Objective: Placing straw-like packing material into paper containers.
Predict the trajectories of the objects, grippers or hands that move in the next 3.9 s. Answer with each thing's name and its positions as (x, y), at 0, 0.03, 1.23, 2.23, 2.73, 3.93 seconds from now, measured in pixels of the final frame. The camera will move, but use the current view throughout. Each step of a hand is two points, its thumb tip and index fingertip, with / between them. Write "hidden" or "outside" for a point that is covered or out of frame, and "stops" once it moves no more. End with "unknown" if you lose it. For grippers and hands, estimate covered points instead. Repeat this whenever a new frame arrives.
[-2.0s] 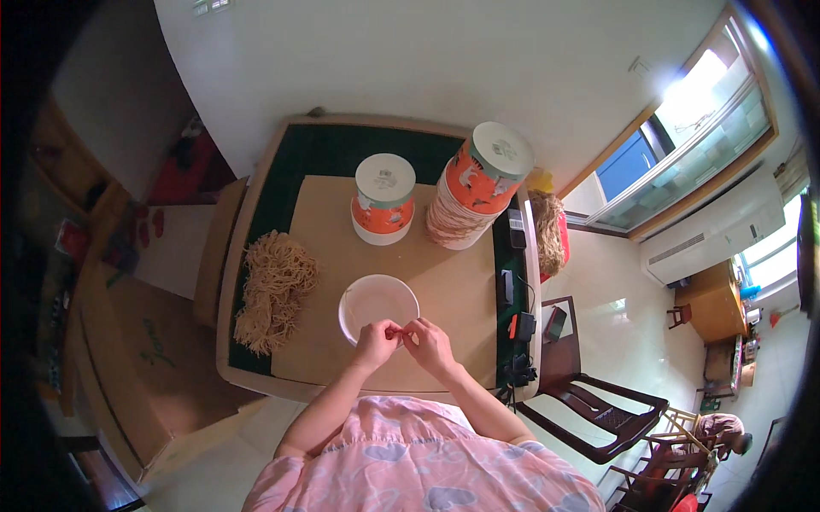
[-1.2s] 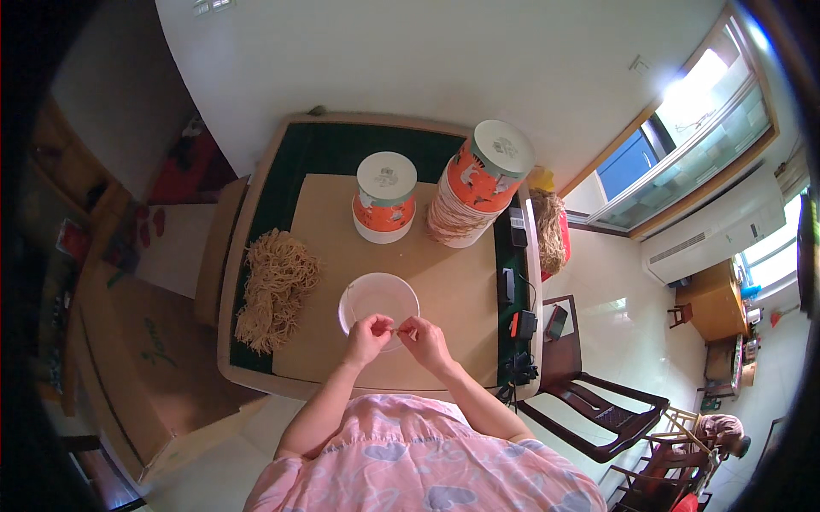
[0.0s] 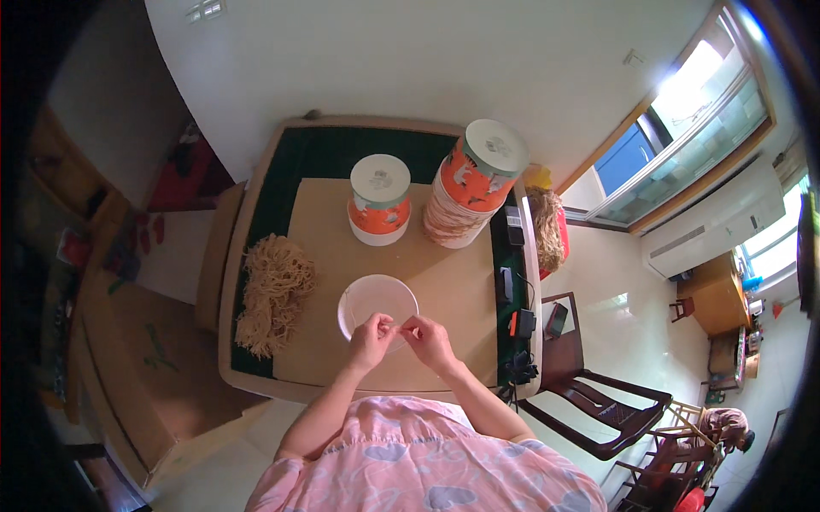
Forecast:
orange paper bucket: (378, 307) (378, 307) (390, 342) (388, 344) (487, 171) (481, 166)
left hand: (392, 327)/(390, 328) (392, 330)/(389, 331) (374, 315)/(374, 318) (363, 302)/(368, 303) (441, 139)/(448, 133) (355, 186)/(348, 190)
right hand: (402, 335)/(404, 331) (404, 334)/(406, 330) (427, 322)/(426, 321) (424, 333)/(415, 325) (537, 214)/(540, 185) (507, 189)/(498, 169)

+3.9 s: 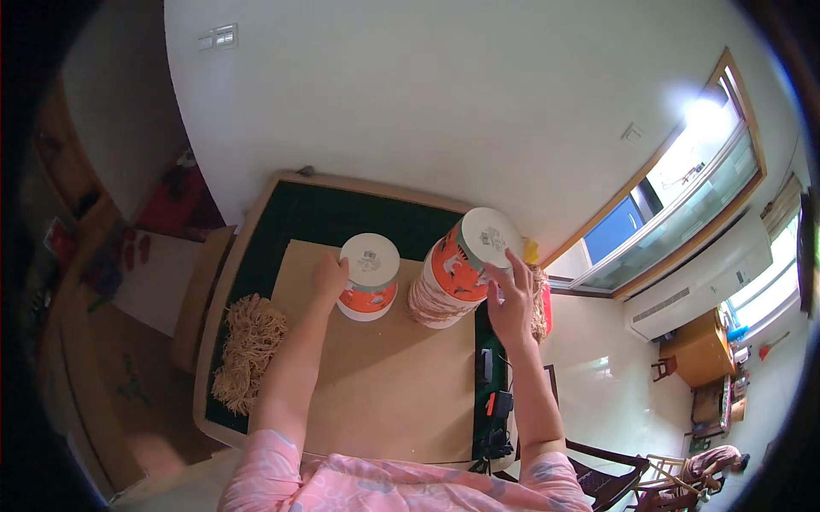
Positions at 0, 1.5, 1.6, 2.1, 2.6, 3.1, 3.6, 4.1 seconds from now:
orange paper bucket: (369, 271) (331, 417) (345, 429) (355, 429) (342, 407) (352, 380) stops
orange paper bucket: hidden (359, 434) (357, 428) (364, 428) (362, 395) (441, 369) (432, 377) (430, 383)
left hand: (344, 260)/(337, 262) (312, 431)/(320, 434) (308, 426)/(317, 429) (317, 404)/(322, 405) (311, 395)/(313, 393) (240, 335)/(242, 342) (248, 328)/(247, 332) (211, 300)/(213, 301)
right hand: (497, 285)/(491, 266) (390, 419)/(397, 409) (391, 415)/(398, 410) (394, 406)/(398, 402) (404, 385)/(410, 382) (472, 388)/(479, 383) (464, 389)/(476, 381) (475, 391)/(488, 377)

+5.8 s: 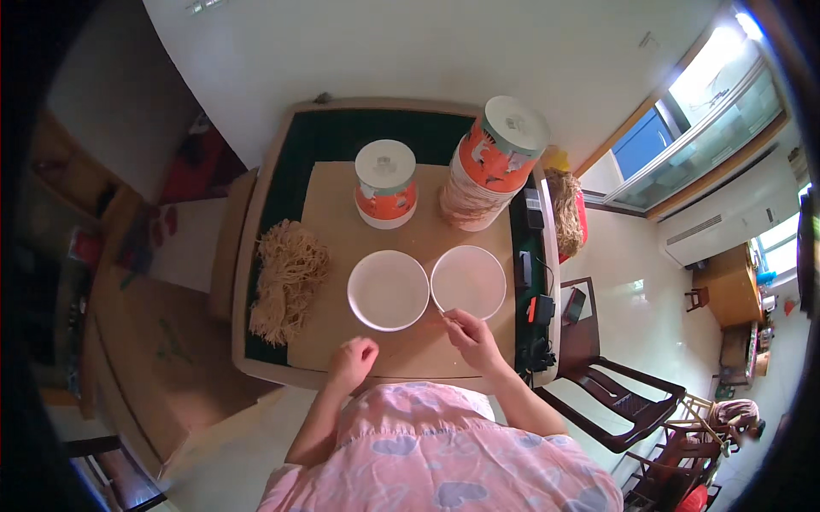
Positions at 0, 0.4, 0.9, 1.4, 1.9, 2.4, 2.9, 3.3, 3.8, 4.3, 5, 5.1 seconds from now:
orange paper bucket: (388, 291) (379, 291) (366, 313) (362, 313) (354, 306) (356, 304) (358, 305) (365, 304) (375, 308) stops
piece of tan twine: (442, 314) (422, 318) (390, 324) (392, 321) (397, 313) (392, 316) (390, 318) (403, 321) (407, 326) (400, 322) (411, 323) (411, 323)
left hand: (371, 358)/(371, 354) (385, 312)/(382, 308) (378, 321)/(372, 315) (385, 327)/(381, 320) (385, 323)/(378, 316) (384, 322)/(382, 312) (388, 323)/(385, 314) (398, 321)/(399, 316) (396, 316)/(397, 316) (395, 318)/(397, 315) (403, 317)/(408, 326) (405, 316)/(409, 327)
right hand: (446, 321)/(436, 324) (431, 327)/(424, 324) (402, 326)/(398, 322) (394, 327)/(394, 315) (401, 319)/(401, 312) (397, 320)/(397, 314) (397, 320)/(398, 315) (409, 322)/(410, 320) (418, 333)/(416, 319) (405, 328)/(399, 306) (415, 324)/(414, 318) (416, 326)/(415, 321)

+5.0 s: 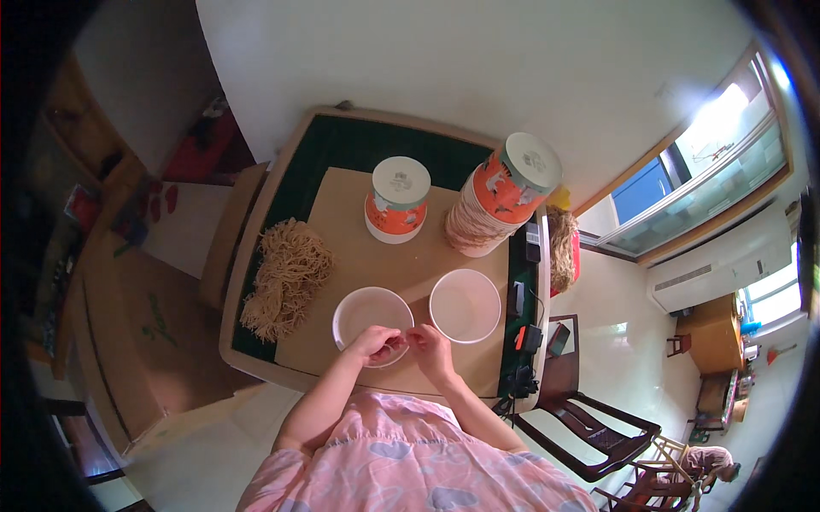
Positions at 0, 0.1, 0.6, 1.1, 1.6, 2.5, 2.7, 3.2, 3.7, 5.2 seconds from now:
piece of tan twine: (405, 337) (405, 336) (403, 339) (405, 334) (402, 335) (402, 331) (400, 333) (391, 335) stops
left hand: (398, 330)/(402, 340) (400, 330)/(402, 340) (401, 333)/(400, 339) (402, 340)/(399, 339) (396, 338)/(395, 337) (397, 335)/(395, 334) (396, 334)/(393, 334) (387, 336)/(387, 335) (380, 333)/(381, 330) (381, 330)/(382, 332)

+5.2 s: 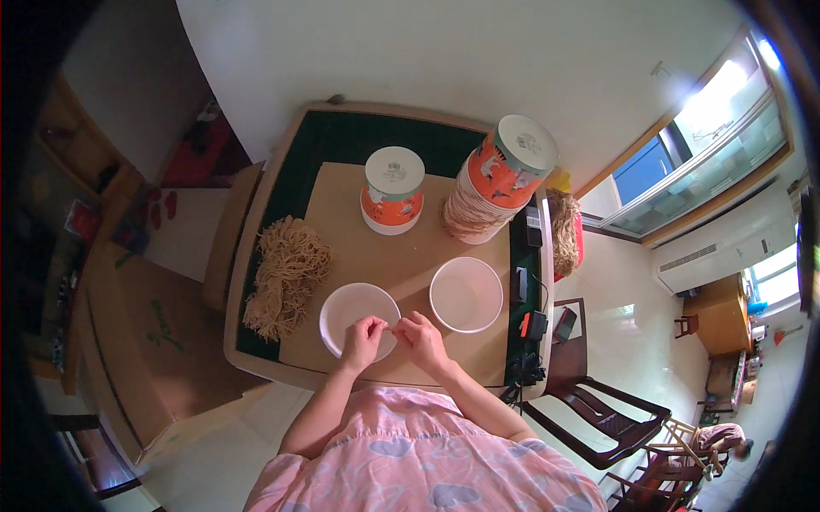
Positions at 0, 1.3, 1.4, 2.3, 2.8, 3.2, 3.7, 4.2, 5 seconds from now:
orange paper bucket: (359, 320) (361, 326) (363, 325) (386, 304) (387, 303) (387, 303) (385, 304) (370, 314) (366, 305)
piece of tan twine: (389, 329) (411, 328) (415, 328) (340, 302) (373, 331) (391, 346) (389, 362) (390, 325) (396, 323)
left hand: (382, 323)/(384, 325) (414, 339)/(424, 330) (417, 339)/(427, 328) (332, 312)/(349, 310) (365, 334)/(380, 333) (360, 358)/(361, 346) (392, 349)/(393, 339) (377, 333)/(377, 323) (382, 334)/(388, 317)
right hand: (400, 332)/(401, 331) (405, 339)/(410, 323) (404, 341)/(409, 323) (370, 369)/(364, 363) (393, 364)/(387, 361) (413, 349)/(408, 344) (391, 383)/(386, 371) (397, 326)/(397, 321) (400, 325)/(405, 324)

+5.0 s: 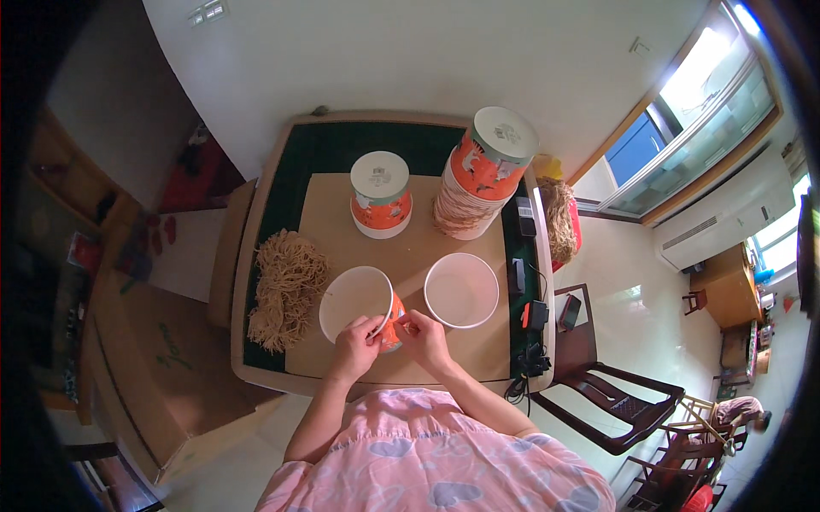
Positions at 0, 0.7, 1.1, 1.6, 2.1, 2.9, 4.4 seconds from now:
orange paper bucket: (361, 308) (371, 318) (371, 318) (369, 322) (373, 326) (371, 321) (361, 324)
piece of tan twine: (393, 324) (408, 337) (400, 338) (392, 339) (402, 327) stops
left hand: (380, 336)/(384, 319) (402, 337)/(403, 333) (391, 336)/(391, 335) (380, 337)/(379, 330) (400, 330)/(402, 331) (397, 323)/(397, 334) (400, 338)/(399, 336)
right hand: (397, 326)/(402, 324) (412, 340)/(414, 337) (411, 344)/(410, 331) (402, 340)/(404, 330) (411, 337)/(408, 331) (404, 339)/(403, 335) (408, 332)/(414, 314)

